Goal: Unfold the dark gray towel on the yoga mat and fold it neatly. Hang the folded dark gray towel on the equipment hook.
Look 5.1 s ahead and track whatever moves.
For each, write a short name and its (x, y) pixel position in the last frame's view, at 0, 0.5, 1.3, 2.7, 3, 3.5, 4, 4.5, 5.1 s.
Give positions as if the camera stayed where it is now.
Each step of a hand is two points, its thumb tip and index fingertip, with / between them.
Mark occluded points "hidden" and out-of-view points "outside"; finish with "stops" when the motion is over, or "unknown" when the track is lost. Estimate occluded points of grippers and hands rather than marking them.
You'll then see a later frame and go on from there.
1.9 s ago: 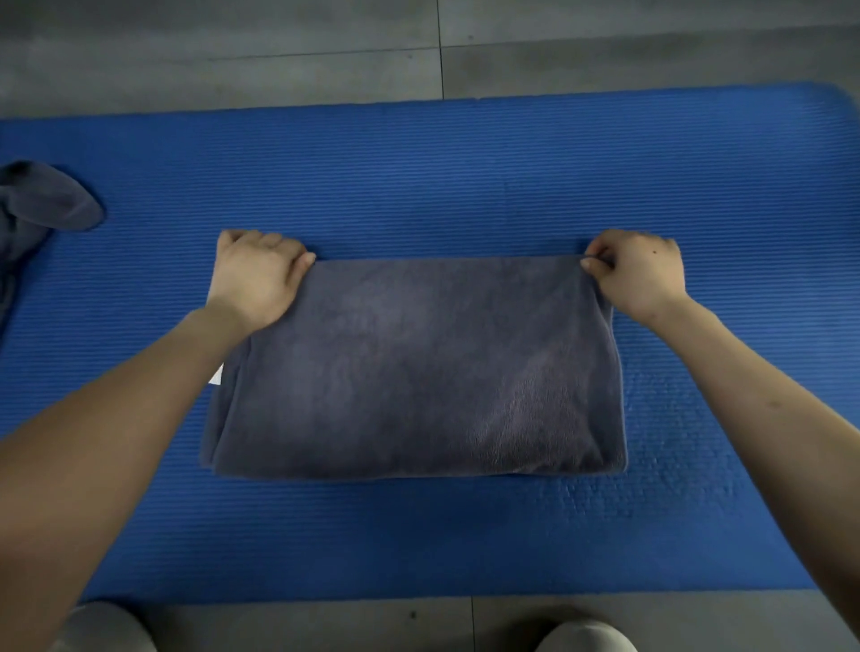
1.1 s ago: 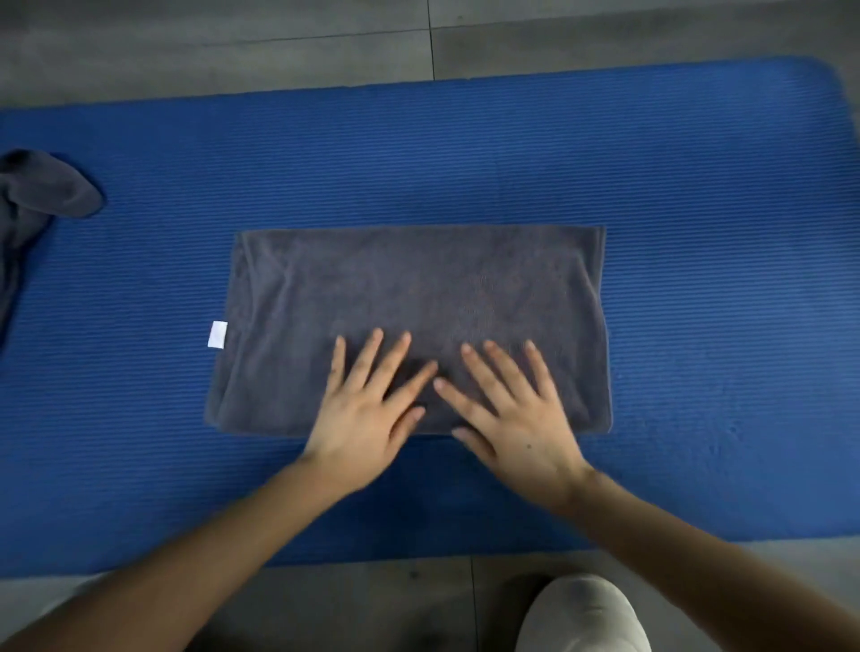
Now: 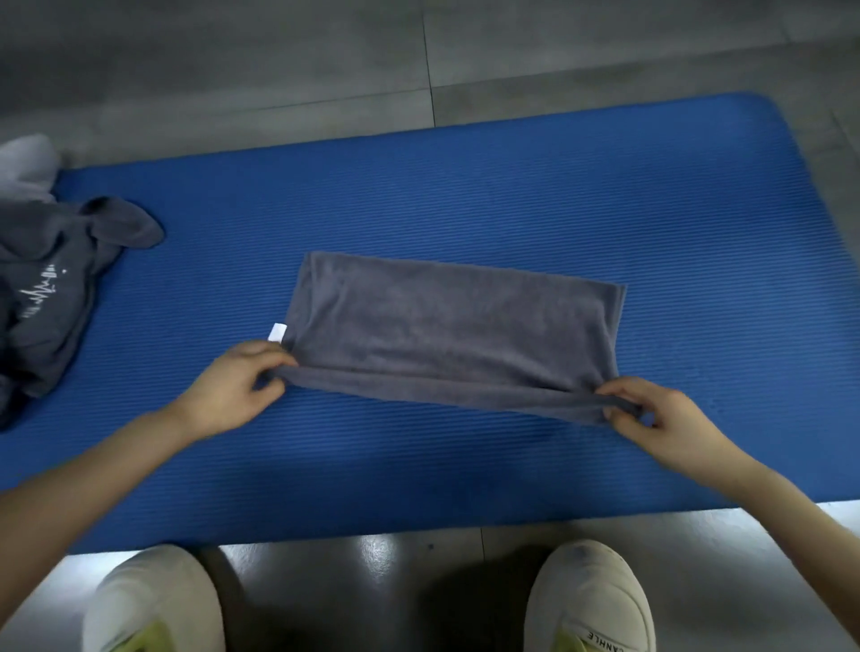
left hand: (284, 373)/(295, 374) (326, 274)/(321, 277) (454, 398)/(445, 348) unknown
right hand: (606, 412)/(591, 405) (620, 317)/(619, 315) (516, 368)/(501, 355) unknown

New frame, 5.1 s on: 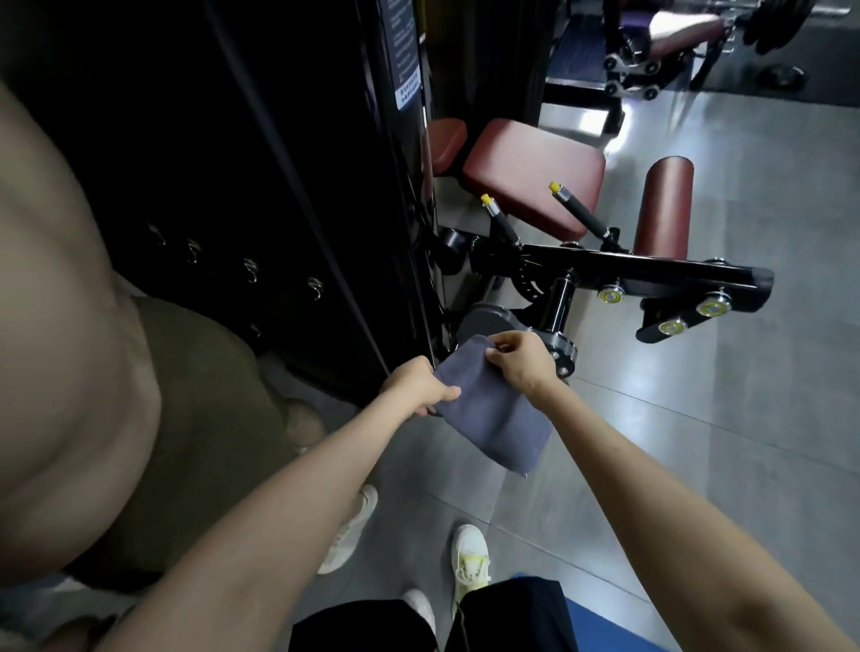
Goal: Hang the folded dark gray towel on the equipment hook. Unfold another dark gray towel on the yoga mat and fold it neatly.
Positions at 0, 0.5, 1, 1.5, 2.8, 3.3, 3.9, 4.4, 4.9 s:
dark gray towel: (493, 403) (419, 265) (288, 140) (135, 23) (106, 56) (102, 54) (66, 55) hidden hidden
left hand: (460, 390)/(436, 385) (392, 203)/(415, 175) (236, 58)/(226, 29) outside outside outside (406, 25)/(404, 51) outside/(852, 477) outside
right hand: (484, 348)/(479, 343) (403, 202)/(416, 184) (308, 96)/(291, 59) outside outside outside (404, 165)/(405, 199) (713, 620)/(717, 612) outside

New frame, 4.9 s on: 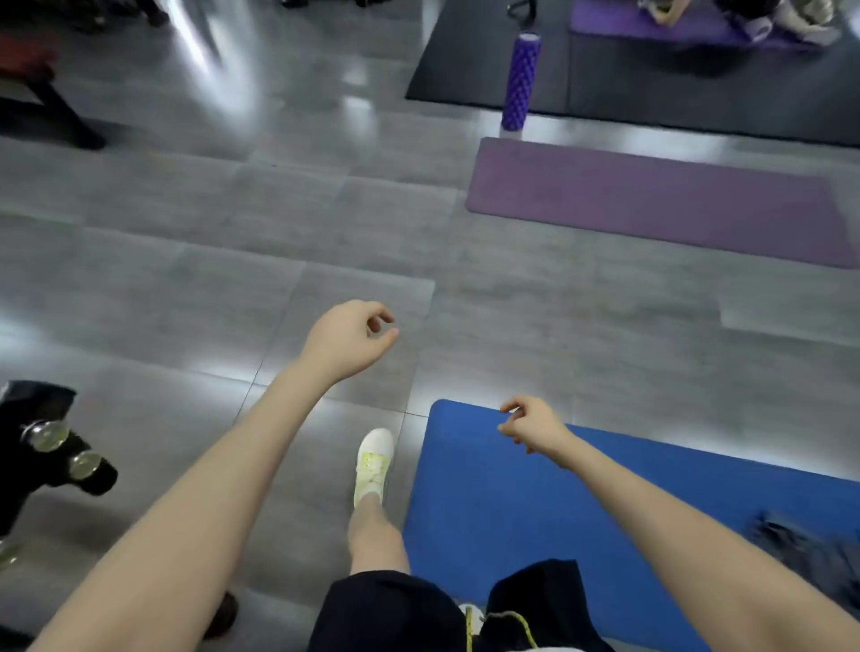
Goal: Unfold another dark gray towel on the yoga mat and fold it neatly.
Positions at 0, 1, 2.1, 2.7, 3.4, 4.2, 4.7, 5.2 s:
dark gray towel with white logo: hidden outside outside outside outside (831, 544) (784, 517) (730, 532)
left hand: (395, 328)/(391, 321) (706, 192)/(699, 195) outside outside (804, 534)/(804, 535) (804, 538)/(814, 538) (774, 549)/(776, 552) (705, 539)/(707, 546)
right hand: (503, 431)/(501, 415) (692, 328)/(696, 336) outside (819, 512)/(811, 520) (782, 530)/(783, 528) (801, 517)/(799, 542) (712, 512)/(730, 507) (634, 477)/(646, 480)

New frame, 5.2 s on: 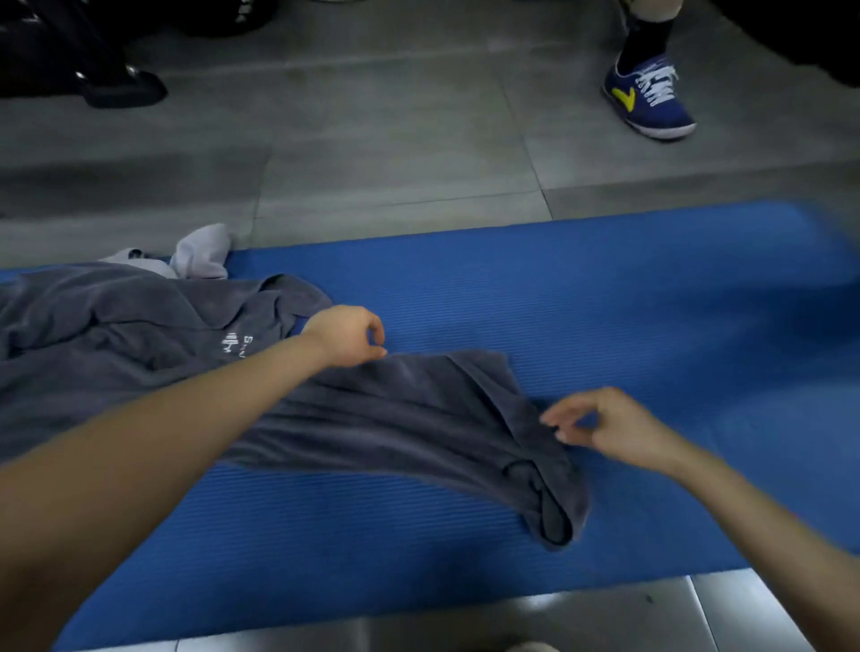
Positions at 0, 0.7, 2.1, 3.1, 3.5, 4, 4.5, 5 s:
dark gray towel with white logo: (302, 410) (339, 406) (464, 340) (566, 391) (543, 392) (536, 389) (480, 371) (433, 385)
left hand: (385, 350)/(378, 344) (393, 362)/(395, 346) (476, 401)/(488, 394) (535, 400)/(534, 381) (478, 400)/(477, 382) (414, 443)/(395, 440) (307, 272)/(311, 254) (482, 328)/(497, 316)
right hand: (554, 439)/(537, 431) (523, 357)/(525, 359) (723, 417)/(728, 420) (721, 394)/(727, 387) (623, 376)/(621, 372) (477, 379)/(482, 385) (423, 257)/(419, 239) (647, 346)/(646, 330)

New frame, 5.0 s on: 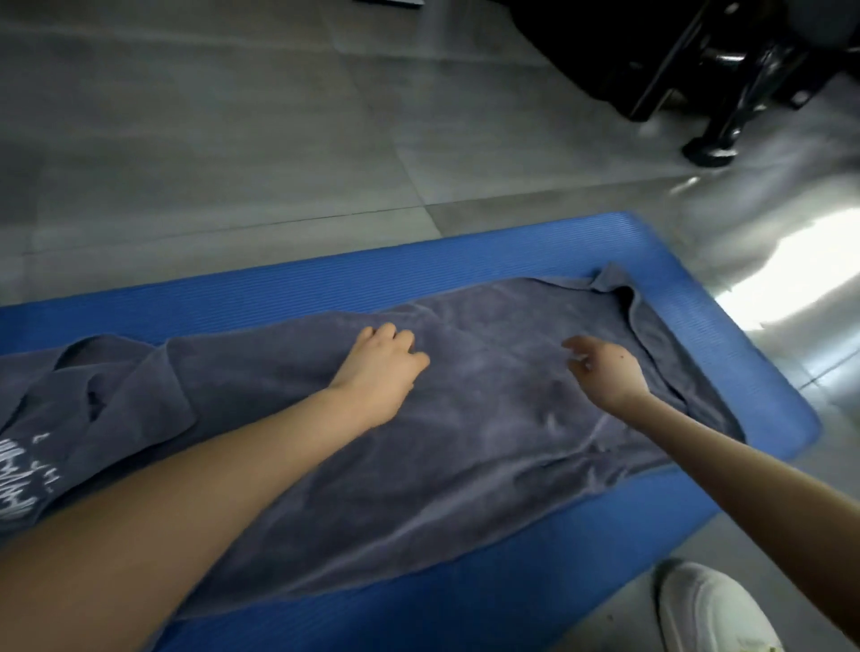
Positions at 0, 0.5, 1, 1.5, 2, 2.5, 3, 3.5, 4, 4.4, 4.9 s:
dark gray towel with white logo: (363, 450) (471, 398) (478, 405) (460, 399) (430, 378) (427, 401) (462, 393) (462, 393) (461, 386) (461, 389) (468, 390)
left hand: (412, 369)/(424, 352) (549, 283)/(540, 279) (546, 276)/(535, 270) (560, 240)/(548, 230) (644, 450)/(625, 445) (634, 506)/(654, 477) (538, 511)/(562, 488) (398, 649)/(420, 624) (405, 545)/(398, 532) (387, 524)/(389, 525) (385, 529)/(385, 512)
right hand: (570, 359)/(564, 342) (650, 281)/(652, 283) (624, 278)/(628, 281) (634, 241)/(639, 241) (715, 394)/(722, 394) (757, 395)/(753, 395) (627, 445)/(627, 452) (542, 549)/(543, 527) (525, 469)/(532, 470) (528, 513)/(519, 482) (520, 487)/(515, 474)

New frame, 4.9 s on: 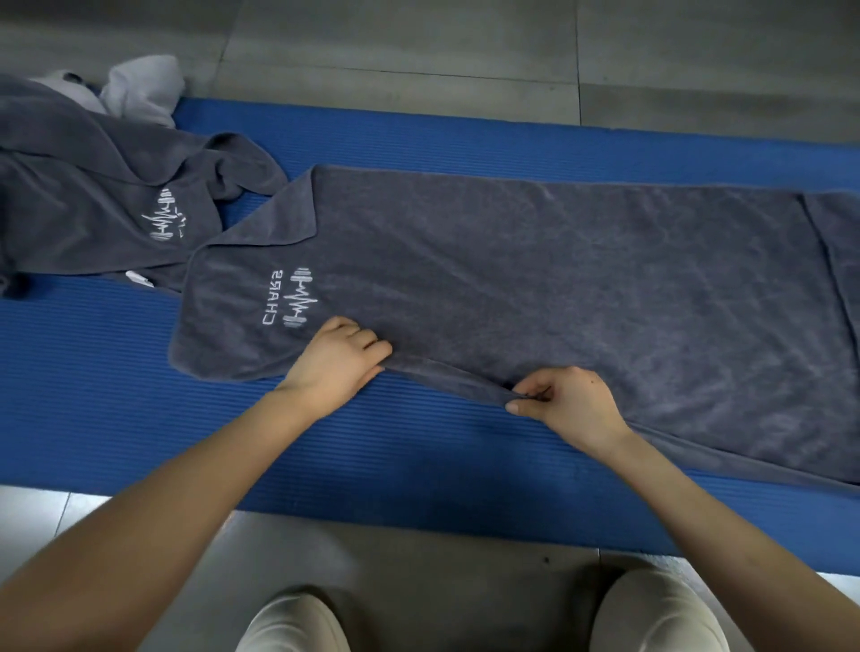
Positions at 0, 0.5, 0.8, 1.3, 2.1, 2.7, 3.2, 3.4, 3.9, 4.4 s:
dark gray towel with white logo: (531, 309) (539, 312) (537, 312) (526, 334) (473, 337) (557, 352) (683, 323) (686, 350) (685, 350) (719, 344)
left hand: (371, 372)/(374, 357) (387, 438)/(358, 409) (386, 407)/(384, 406) (164, 453)/(203, 446) (174, 400)/(166, 395) (311, 354)/(325, 341) (841, 400)/outside (758, 368)/(749, 368) (723, 238)/(736, 221) (762, 200)/(763, 197)
right hand: (505, 398)/(510, 387) (503, 420)/(501, 433) (509, 436)/(506, 443) (489, 475)/(499, 489) (320, 241)/(322, 241) (562, 201)/(555, 193) (806, 173)/(797, 142) (842, 275)/(830, 266) (764, 429)/(782, 431) (804, 439)/(817, 444)

